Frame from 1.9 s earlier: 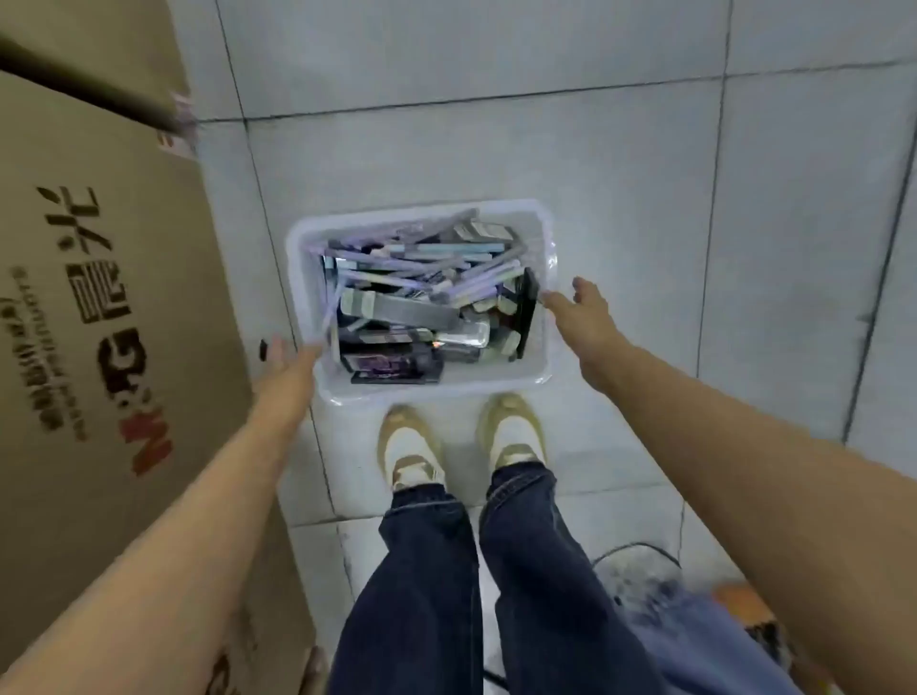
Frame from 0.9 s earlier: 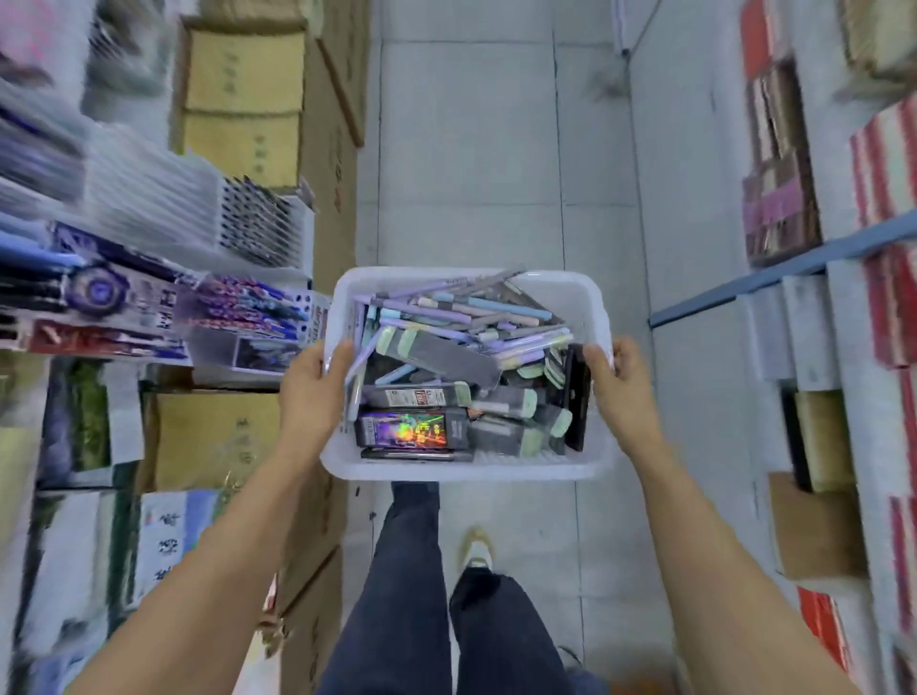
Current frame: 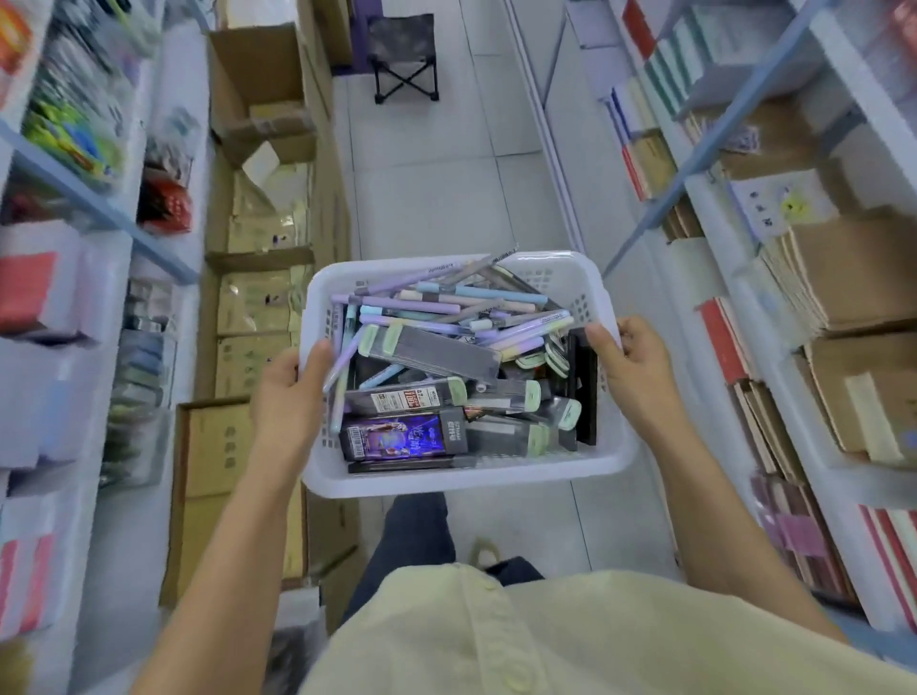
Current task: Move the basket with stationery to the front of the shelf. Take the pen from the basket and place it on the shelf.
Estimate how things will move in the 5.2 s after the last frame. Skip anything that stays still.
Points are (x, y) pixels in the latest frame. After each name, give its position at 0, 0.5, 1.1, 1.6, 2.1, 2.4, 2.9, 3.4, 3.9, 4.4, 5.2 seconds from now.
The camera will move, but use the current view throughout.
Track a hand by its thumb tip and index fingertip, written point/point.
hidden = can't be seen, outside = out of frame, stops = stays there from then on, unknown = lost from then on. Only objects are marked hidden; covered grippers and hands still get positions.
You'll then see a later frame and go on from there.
white plastic basket of stationery: (466, 374) (435, 46) outside outside outside outside outside outside outside (501, 23) (504, 58)
left hand: (325, 336)/(333, 379) outside/(337, 32) outside outside outside outside outside outside outside outside (510, 39)/(514, 37)
right hand: (589, 322)/(594, 338) (531, 7)/(536, 28) outside outside outside outside outside outside outside (519, 37)/(515, 36) (516, 59)/(524, 57)

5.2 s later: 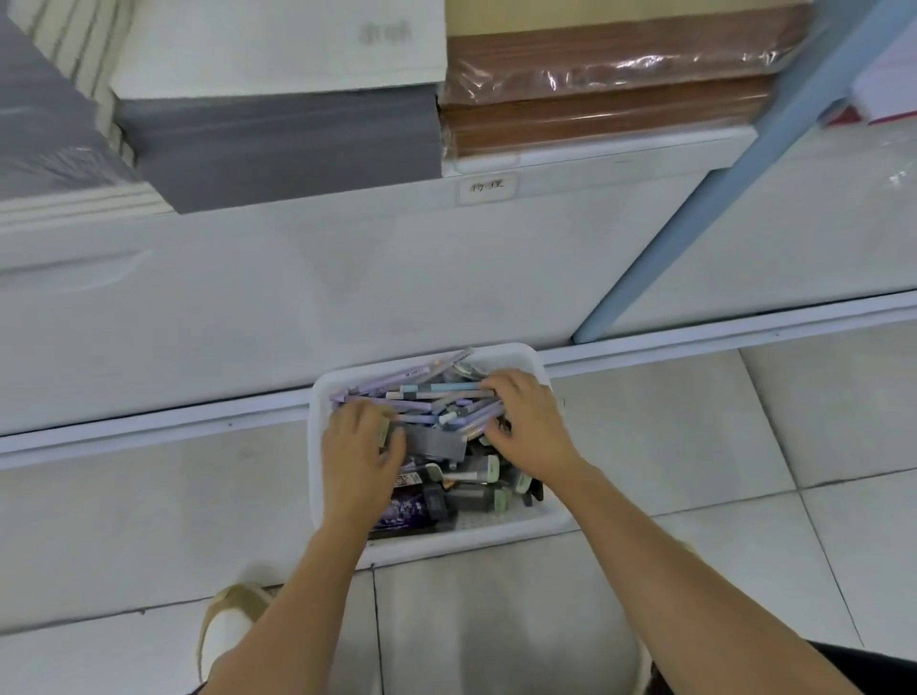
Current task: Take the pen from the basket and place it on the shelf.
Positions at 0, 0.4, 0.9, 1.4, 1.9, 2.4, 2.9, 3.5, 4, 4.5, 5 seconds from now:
gray pen with white cap: hidden hidden (460, 391) (467, 393) outside hidden hidden hidden hidden hidden hidden
left hand: (395, 434)/(386, 415) (415, 461)/(410, 423) (425, 431)/(445, 427) (298, 385)/(322, 397) unknown
right hand: (492, 415)/(483, 384) (481, 426)/(479, 399) (456, 427)/(461, 420) (445, 356)/(404, 395) unknown

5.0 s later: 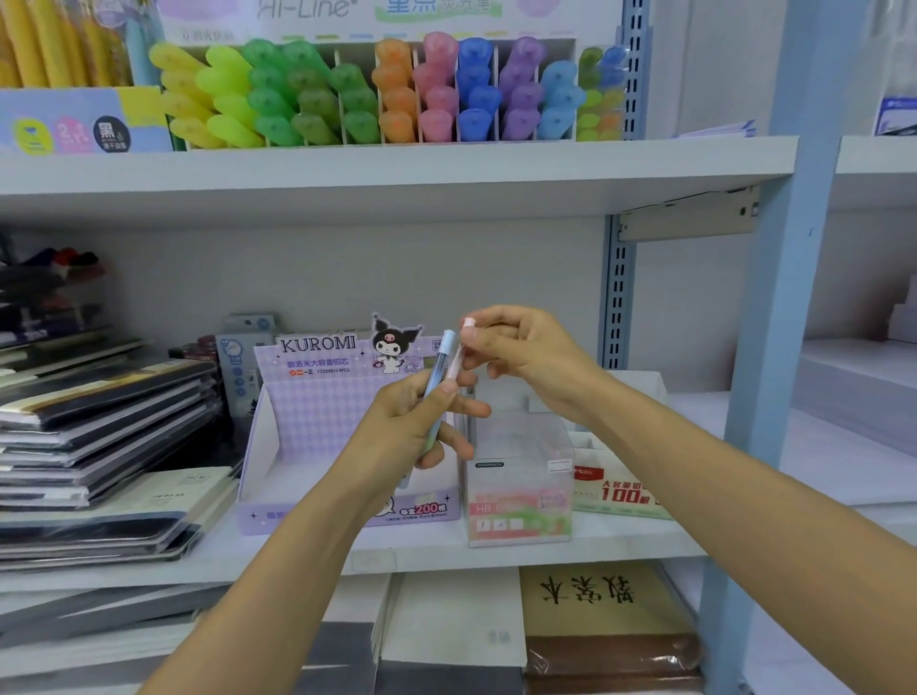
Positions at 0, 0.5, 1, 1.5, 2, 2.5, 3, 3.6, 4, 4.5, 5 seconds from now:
pale pink pen: (453, 371) (507, 358) (489, 393) (487, 405) stops
light blue and lilac pen: (433, 388) (416, 401) (438, 404) (440, 406) (497, 345) (520, 374) (507, 397) (501, 408) stops
left hand: (453, 376)/(472, 379) (412, 383)/(439, 382) (435, 391)/(450, 382) (444, 392)/(446, 383) (474, 416)/(465, 391) (485, 477)/(489, 456) (489, 478)/(495, 450) (472, 502)/(472, 471) outside outside outside
right hand: (465, 333)/(459, 329) (523, 314)/(521, 308) (492, 357)/(490, 350) (482, 355)/(482, 347) (520, 313)/(514, 309) (534, 333)/(532, 329) (511, 358)/(507, 345) (523, 391)/(509, 397) outside outside outside

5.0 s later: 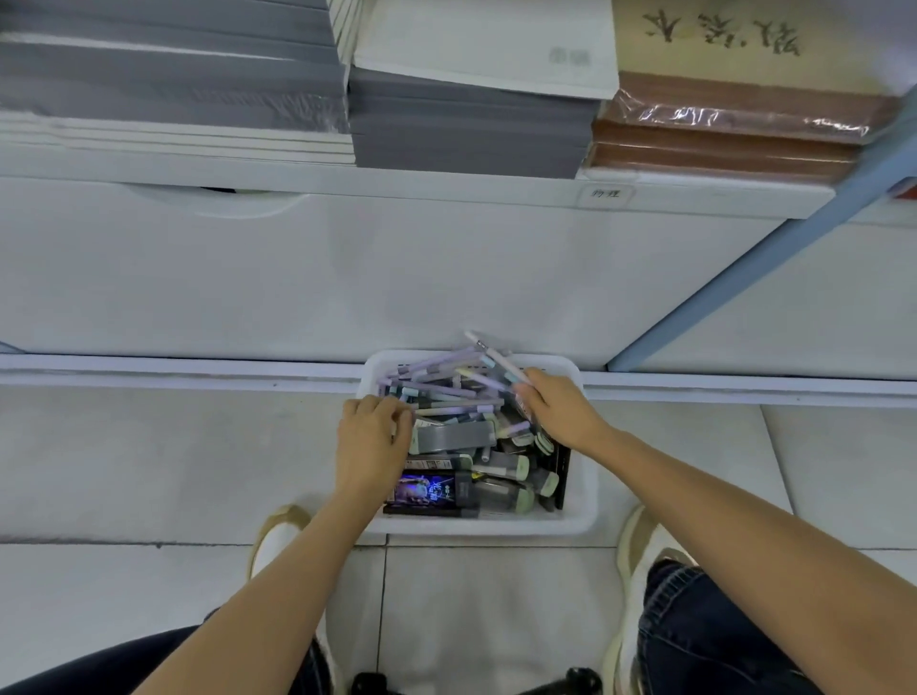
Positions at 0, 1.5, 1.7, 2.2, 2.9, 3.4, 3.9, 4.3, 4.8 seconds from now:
gray refill case with green cap: (453, 437) (483, 432) (497, 427) (524, 424) (654, 146) hidden hidden hidden hidden
gray refill case with green cap: (433, 464) (433, 464) (433, 464) (444, 443) hidden hidden hidden hidden hidden
purple and yellow pen: hidden (423, 418) (419, 413) (397, 379) (417, 10) hidden hidden hidden hidden
teal blue pen: hidden hidden hidden (377, 424) (405, 262) hidden hidden hidden hidden
left hand: (401, 409)/(409, 413) (432, 448)/(420, 451) (434, 441)/(411, 444) (426, 406)/(410, 415) (492, 90)/(498, 119) unknown
right hand: (519, 383)/(524, 399) (502, 430)/(496, 416) (518, 422)/(513, 413) (554, 413)/(552, 408) (648, 194)/(639, 114) unknown

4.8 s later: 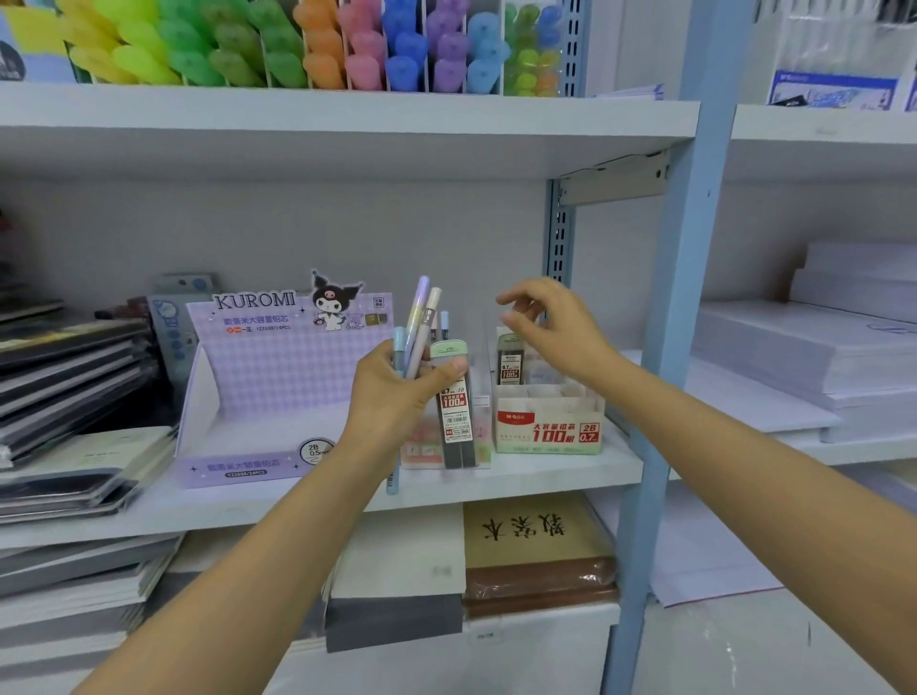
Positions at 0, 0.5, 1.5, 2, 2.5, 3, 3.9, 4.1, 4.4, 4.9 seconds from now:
gray refill case with green cap: (454, 406) (503, 351) (506, 366) stops
pale pink pen: (421, 335) (436, 321) (451, 341) (476, 293) (462, 347) (463, 346) (452, 359) stops
purple and yellow pen: (413, 325) (422, 320) (443, 334) (395, 326) (409, 342) (403, 341) (409, 345) (399, 350) (413, 353) (477, 305)
teal blue pen: (396, 410) (406, 405) (409, 427) (364, 421) (366, 382) (364, 381) (332, 413) (312, 411) (337, 398) (366, 385)
left hand: (465, 356)/(438, 353) (444, 336)/(449, 347) (441, 352)/(463, 359) (393, 343)/(419, 346) (390, 359)/(410, 379) (390, 359)/(408, 383) (393, 363)/(390, 357) (366, 347)/(363, 341) (384, 329)/(384, 325) (380, 329)/(399, 336)
right hand: (504, 312)/(498, 298) (522, 295)/(515, 294) (498, 304)/(491, 295) (507, 250)/(507, 236) (468, 317)/(465, 306) (463, 309)/(459, 300) (452, 306)/(443, 298) (460, 355)/(447, 344) (442, 357)/(433, 347) (484, 249)/(480, 242)

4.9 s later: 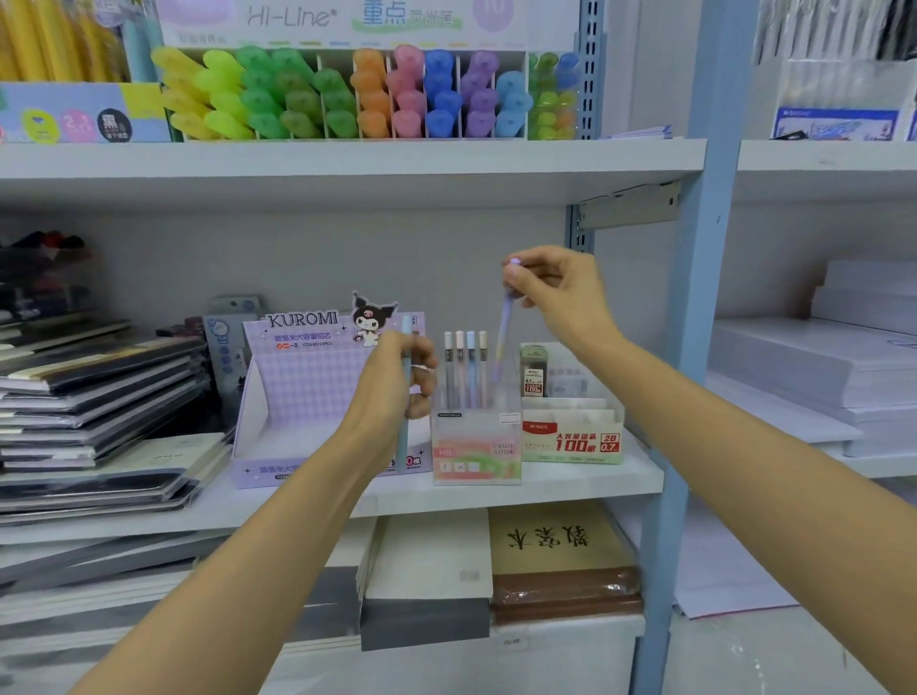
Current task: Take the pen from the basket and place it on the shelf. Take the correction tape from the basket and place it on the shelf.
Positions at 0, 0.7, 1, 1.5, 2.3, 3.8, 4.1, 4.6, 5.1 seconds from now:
purple and yellow pen: (504, 322) (498, 364) (497, 369) (489, 372) (489, 372) (489, 372) (489, 372) (489, 372) hidden
teal blue pen: (404, 394) (417, 429) (421, 432) (429, 423) (468, 329) (450, 374) (442, 377) (442, 377) hidden
left hand: (417, 344)/(434, 351) (436, 370)/(454, 383) (443, 375)/(456, 385) (451, 371)/(465, 381) (425, 415)/(424, 377) (439, 455)/(448, 393) (423, 503)/(415, 433) (394, 541)/(396, 492) outside
right hand: (510, 272)/(507, 265) (493, 327)/(500, 321) (488, 331)/(499, 328) (480, 307)/(469, 311) (499, 291)/(499, 289) (450, 346)/(452, 329) (465, 438)/(461, 397) (440, 475)/(425, 447) outside

